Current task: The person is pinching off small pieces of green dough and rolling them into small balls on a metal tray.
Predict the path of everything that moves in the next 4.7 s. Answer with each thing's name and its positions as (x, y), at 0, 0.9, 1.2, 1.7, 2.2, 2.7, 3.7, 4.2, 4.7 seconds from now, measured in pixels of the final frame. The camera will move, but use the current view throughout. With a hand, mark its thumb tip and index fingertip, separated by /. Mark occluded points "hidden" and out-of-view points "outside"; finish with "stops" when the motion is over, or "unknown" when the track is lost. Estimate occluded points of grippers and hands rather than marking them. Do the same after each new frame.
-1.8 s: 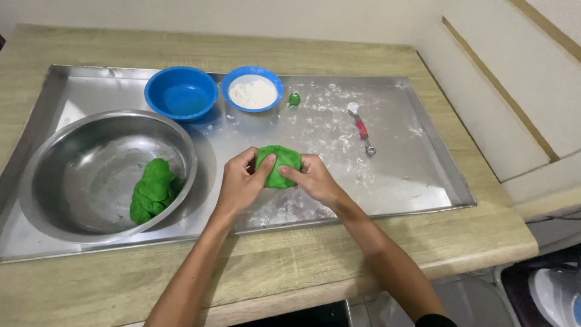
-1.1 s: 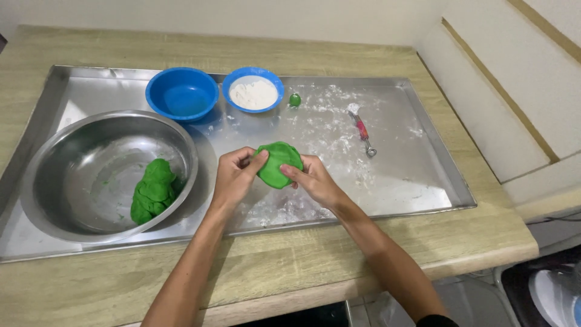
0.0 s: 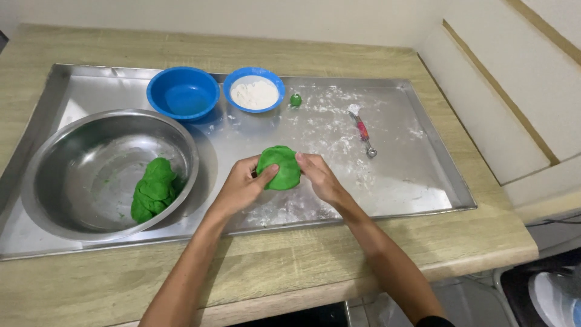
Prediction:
palm-sized piece of green dough: (280, 167) (285, 173) (284, 175) (277, 160) (280, 166) (279, 157) (292, 165) (289, 164) (296, 175)
left hand: (284, 164)/(278, 180) (293, 176)/(282, 186) (279, 160)/(274, 187) (271, 165)/(271, 142) (275, 170)/(278, 156) (275, 160)/(276, 155) (301, 181)/(278, 186) (291, 165)/(281, 180) (303, 178)/(290, 190)
right hand: (293, 153)/(285, 174) (296, 146)/(298, 174) (294, 150)/(295, 173) (285, 158)/(283, 140) (287, 165)/(287, 161) (293, 148)/(290, 139) (299, 135)/(299, 159) (304, 139)/(290, 164) (306, 136)/(297, 171)

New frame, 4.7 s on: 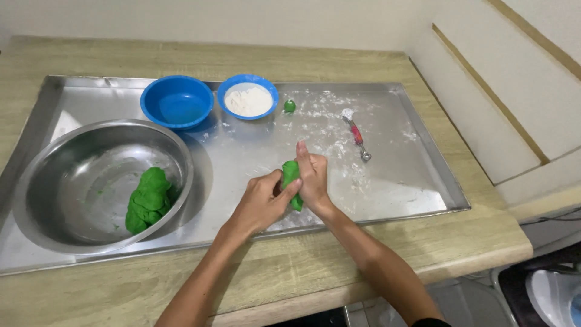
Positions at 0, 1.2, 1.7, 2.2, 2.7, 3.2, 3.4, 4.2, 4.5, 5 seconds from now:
palm-sized piece of green dough: (291, 182) (278, 192) (275, 171) (269, 163) (263, 161) (263, 165) (268, 176) (274, 172) stops
left hand: (298, 184)/(285, 197) (276, 176)/(265, 195) (281, 178)/(269, 197) (280, 179)/(271, 190) (272, 181)/(269, 190) (267, 166)/(268, 175) (275, 175)/(271, 181) (269, 162)/(266, 165) (263, 168)/(263, 170) (262, 167)/(262, 171)
right hand: (300, 143)/(293, 177) (281, 163)/(281, 183) (296, 150)/(288, 179) (282, 171)/(289, 191) (277, 183)/(282, 187) (276, 184)/(280, 188) (281, 177)/(277, 168) (281, 161)/(282, 161) (284, 161)/(279, 157) (284, 160)/(285, 170)

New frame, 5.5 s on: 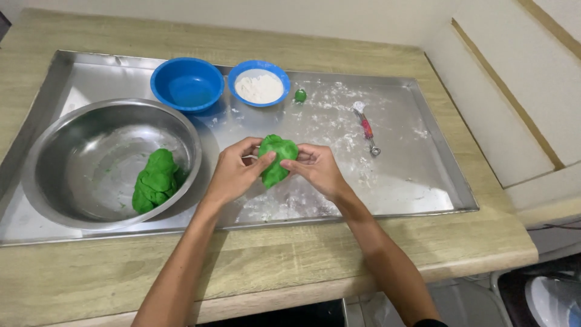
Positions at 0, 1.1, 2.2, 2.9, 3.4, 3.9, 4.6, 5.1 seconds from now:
palm-sized piece of green dough: (277, 158) (281, 152) (284, 165) (298, 170) (297, 172) (279, 167) (292, 155) (292, 154)
left hand: (274, 153)/(272, 147) (278, 164)/(273, 154) (269, 160)/(278, 153) (299, 182)/(295, 160) (284, 138)/(300, 158) (262, 118)/(269, 157) (290, 156)/(283, 175) (290, 160)/(278, 179)
right hand: (281, 162)/(280, 152) (287, 163)/(289, 145) (302, 155)/(290, 155) (316, 130)/(299, 159) (312, 134)/(293, 164) (275, 161)/(281, 173) (311, 145)/(301, 167) (291, 164)/(287, 163)

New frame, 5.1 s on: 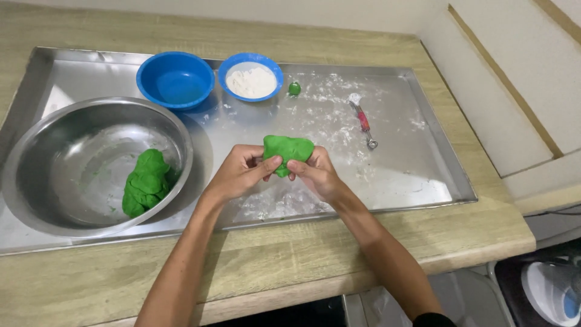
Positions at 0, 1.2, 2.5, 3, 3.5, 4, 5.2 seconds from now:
palm-sized piece of green dough: (287, 152) (274, 143) (273, 159) (282, 163) (273, 153) (281, 137) (287, 151)
left hand: (284, 158)/(273, 178) (272, 148)/(273, 137) (284, 176)/(276, 170) (297, 187)/(278, 183) (287, 160)/(269, 169) (280, 153)/(277, 126) (283, 165)/(281, 173)
right hand: (286, 161)/(282, 161) (279, 160)/(291, 121) (300, 167)/(281, 148) (284, 160)/(289, 167) (288, 154)/(281, 152) (299, 140)/(294, 133) (285, 159)/(287, 167)

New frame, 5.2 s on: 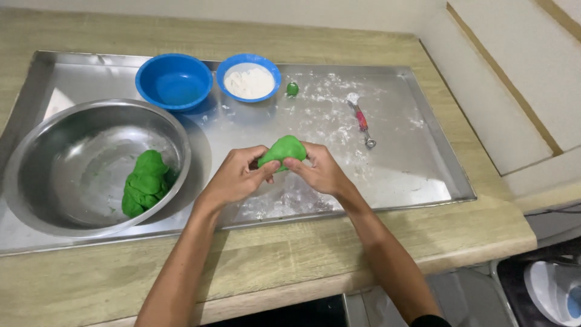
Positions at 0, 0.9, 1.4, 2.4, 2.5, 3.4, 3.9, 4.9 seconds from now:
palm-sized piece of green dough: (283, 151) (268, 171) (285, 171) (278, 156) (277, 156) (282, 163) (263, 145) (271, 165)
left hand: (280, 165)/(278, 172) (275, 145)/(263, 161) (280, 136)/(279, 162) (269, 137)/(270, 172) (269, 137)/(271, 174) (276, 142)/(279, 173) (248, 125)/(268, 147) (251, 131)/(270, 146)
right hand: (281, 159)/(284, 167) (274, 167)/(275, 174) (295, 136)/(292, 163) (286, 163)/(293, 175) (287, 160)/(291, 178) (294, 149)/(291, 173) (277, 161)/(277, 140) (270, 177)/(271, 146)

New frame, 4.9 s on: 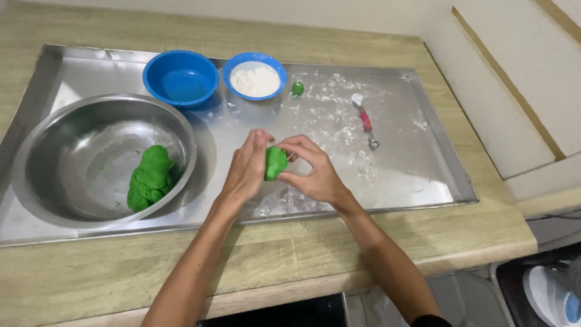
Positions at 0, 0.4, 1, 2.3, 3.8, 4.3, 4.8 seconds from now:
palm-sized piece of green dough: (275, 163) (250, 157) (263, 164) (282, 147) (287, 152) (292, 165) (284, 163)
left hand: (257, 128)/(274, 145) (237, 118)/(259, 153) (250, 122)/(265, 121) (279, 153)/(283, 144) (286, 158)/(283, 157) (287, 164)/(285, 172) (280, 164)/(283, 164)
right hand: (274, 175)/(275, 144) (288, 161)/(284, 152) (265, 179)/(269, 156) (285, 159)/(290, 130) (297, 143)/(293, 154) (292, 149)/(291, 157) (287, 150)/(284, 155)

